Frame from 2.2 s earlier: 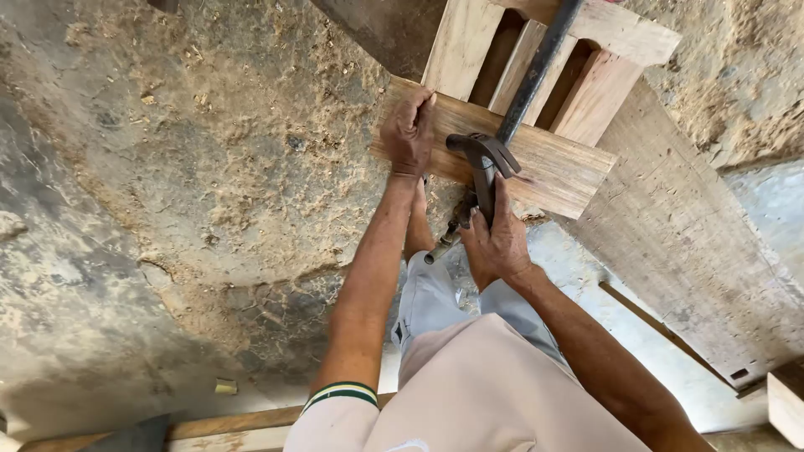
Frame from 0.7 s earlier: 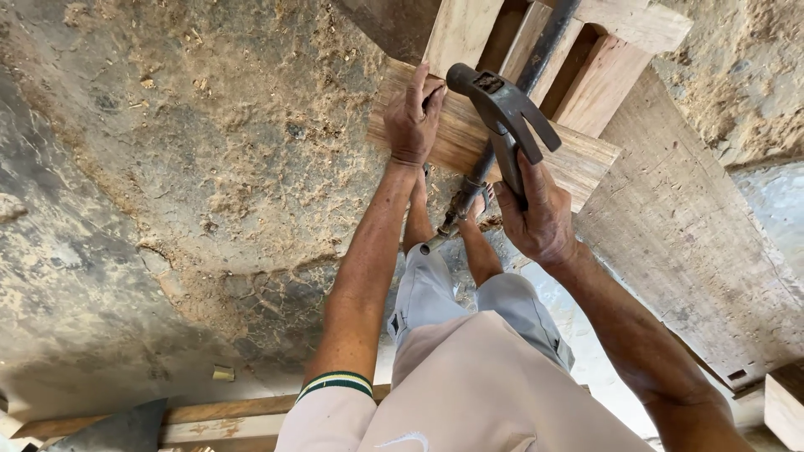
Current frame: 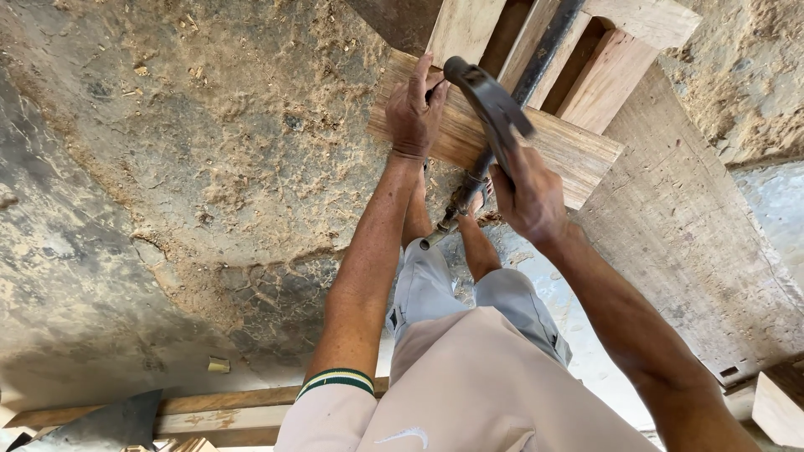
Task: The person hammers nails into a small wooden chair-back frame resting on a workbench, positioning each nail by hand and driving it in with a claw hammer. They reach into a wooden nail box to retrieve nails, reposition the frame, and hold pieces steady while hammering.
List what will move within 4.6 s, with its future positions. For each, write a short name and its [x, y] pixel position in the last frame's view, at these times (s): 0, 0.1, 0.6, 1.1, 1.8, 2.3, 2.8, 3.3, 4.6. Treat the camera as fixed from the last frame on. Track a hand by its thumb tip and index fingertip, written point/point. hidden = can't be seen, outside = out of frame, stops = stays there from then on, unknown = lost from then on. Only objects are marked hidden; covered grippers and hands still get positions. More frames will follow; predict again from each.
black claw hammer: [495, 116] [482, 109] [494, 111] [500, 122] [486, 102] [485, 110] [501, 117] [562, 150] [507, 97]
left hand: [447, 85]/[428, 55] [446, 86]/[427, 57] [451, 84]/[434, 62] [427, 79]/[429, 67] [433, 82]/[429, 64] [430, 78]/[428, 67] [430, 77]/[430, 65] [433, 72]/[432, 62] [389, 11]/[396, 26]
right hand: [496, 166]/[508, 128] [488, 165]/[498, 123] [497, 164]/[508, 130] [494, 173]/[508, 145] [490, 158]/[500, 118] [486, 168]/[500, 130] [497, 171]/[515, 142] [533, 197]/[560, 181] [476, 143]/[501, 146]

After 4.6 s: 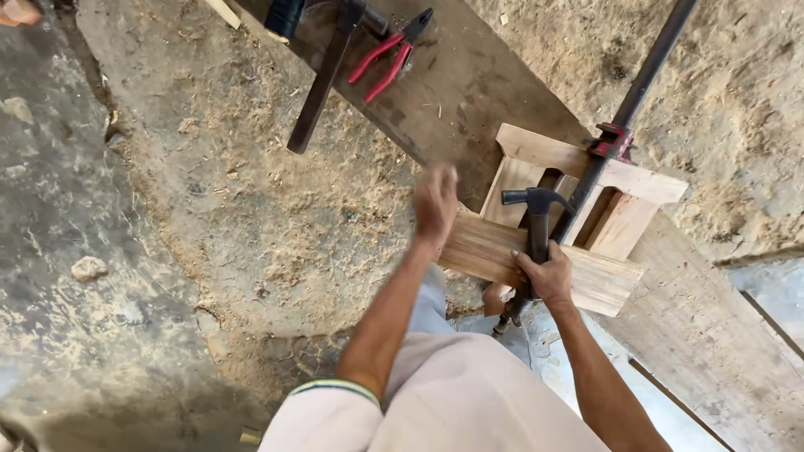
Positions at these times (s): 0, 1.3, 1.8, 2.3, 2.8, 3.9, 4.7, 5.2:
black claw hammer: [538, 220] [540, 212] [593, 219] [602, 198] [571, 162] [551, 167] [546, 160] [560, 159]
left hand: [451, 169]/[455, 176] [515, 149]/[514, 141] [509, 149]/[506, 133] [519, 147]/[514, 129] [519, 144]/[511, 132] [507, 152]/[506, 136] [505, 149]/[504, 136] [503, 146]/[502, 136]
right hand: [516, 253]/[537, 255] [518, 244]/[538, 244] [579, 261]/[603, 238] [581, 247]/[631, 220] [569, 213]/[592, 178] [554, 214]/[561, 181] [552, 210]/[561, 175] [561, 203]/[578, 170]

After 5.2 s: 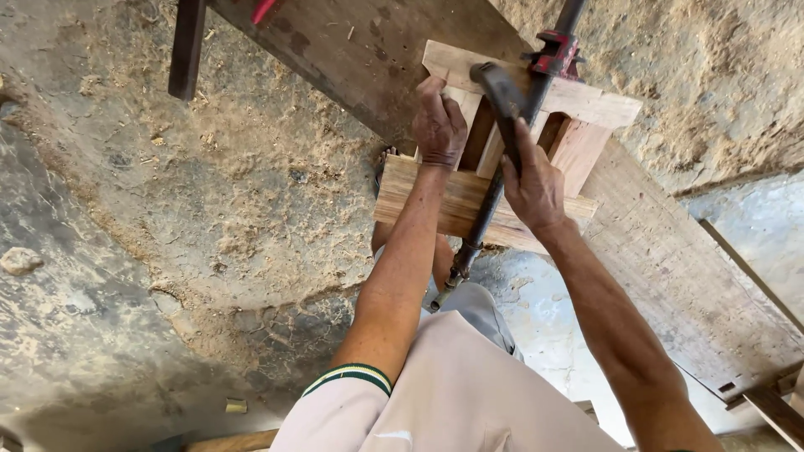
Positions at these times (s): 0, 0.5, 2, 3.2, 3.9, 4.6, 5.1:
black claw hammer: [504, 107] [539, 142] [491, 162] [580, 200] [602, 180] [636, 141] [659, 158]
left hand: [443, 92]/[440, 79] [456, 88]/[450, 81] [492, 103]/[492, 95] [588, 89]/[592, 59] [594, 86]/[597, 60] [587, 91]/[594, 65] [594, 88]/[605, 59]
right hand: [507, 159]/[523, 119] [499, 182]/[512, 178] [470, 190]/[497, 174] [559, 229]/[577, 225] [582, 212]/[617, 196] [612, 178]/[650, 152] [630, 186]/[672, 168]

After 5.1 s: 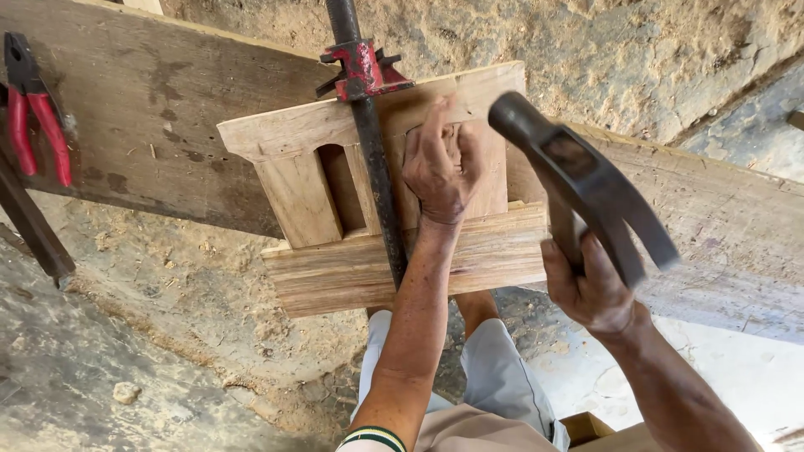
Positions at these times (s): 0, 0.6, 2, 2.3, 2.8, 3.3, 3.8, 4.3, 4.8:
black claw hammer: [572, 188] [518, 145] [553, 189] [550, 187] [607, 237] [644, 244] stops
pipe clamp with red jaw: [368, 128] [368, 128] [368, 128] [368, 128] [368, 128] [368, 128] [368, 128] [471, 150] [439, 130]
left hand: [461, 123]/[439, 99] [443, 131]/[437, 113] [441, 128]/[431, 111] [441, 127]/[431, 112] [453, 125]/[446, 115] [472, 136]/[475, 121] [488, 160]/[493, 154] [479, 308]/[484, 300] [484, 303]/[480, 293]
right hand: [547, 238]/[573, 219] [532, 212]/[542, 176] [527, 226]/[532, 196] [532, 228]/[542, 205] [575, 286]/[616, 264] [451, 361]/[469, 321] [427, 306]/[447, 277] [459, 319]/[493, 296] [482, 284]/[476, 292]

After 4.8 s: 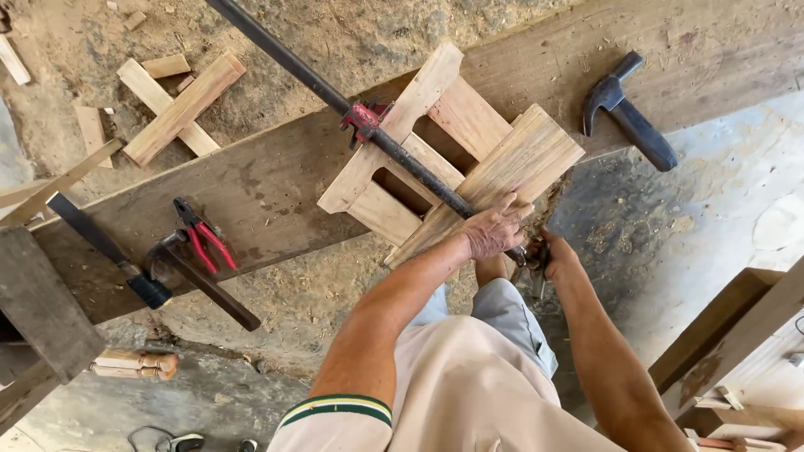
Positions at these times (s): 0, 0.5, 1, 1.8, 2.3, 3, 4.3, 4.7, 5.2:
pipe clamp with red jaw: [389, 146] [405, 125] [399, 132] [393, 133] [384, 139] [348, 186] [589, 48] [619, 8] outside
left hand: [513, 240]/[509, 234] [522, 226]/[515, 227] [516, 229]/[516, 224] [512, 227]/[509, 225] [507, 209]/[530, 211] [424, 125]/[422, 144] [407, 257]/[395, 252] [424, 256]/[441, 261] [403, 270]/[408, 274]
right hand: [539, 227]/[536, 237] [563, 264]/[553, 265] [549, 221]/[536, 230] [569, 238]/[546, 241] [570, 247]/[570, 256] [574, 278]/[590, 268] [780, 169]/[760, 166] [770, 159]/[748, 161] [543, 156]/[562, 122]

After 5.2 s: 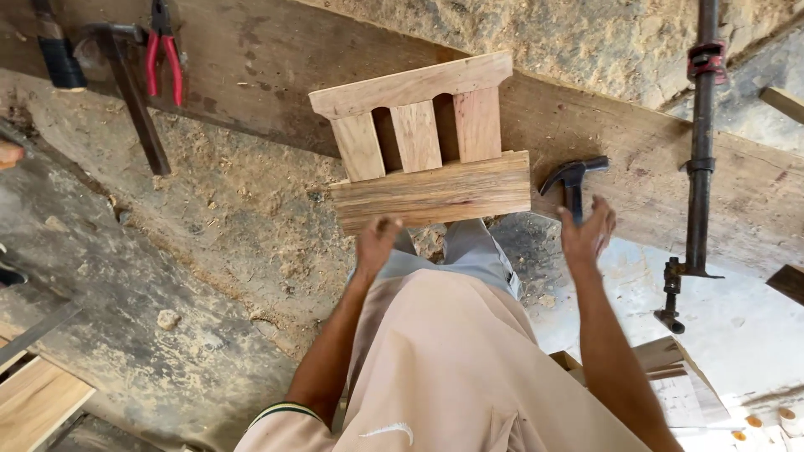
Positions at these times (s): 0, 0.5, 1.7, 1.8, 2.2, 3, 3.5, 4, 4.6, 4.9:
black claw hammer: [573, 191] [557, 257] [547, 227] [547, 214] [543, 199] [540, 190] [544, 184] [544, 183] [530, 173] [478, 132]
wooden chair-back frame: [423, 144] [472, 154] [435, 84] stops
left hand: [396, 221]/[391, 227] [403, 182]/[391, 186] [286, 30]/[275, 31] [287, 25]/[276, 27] [279, 17]/outside [368, 90]/[372, 83] [396, 72]/[396, 64] [393, 67]/[394, 62] [398, 69]/[394, 57] [397, 68]/[382, 52]
right hand: [562, 214]/[594, 202] [547, 234]/[555, 236] [542, 205]/[546, 207] [541, 196]/[547, 196] [520, 213]/[534, 206] [516, 204]/[528, 202] [519, 205]/[533, 207] [516, 204]/[531, 205] [510, 207]/[543, 183] [470, 181]/[498, 150]

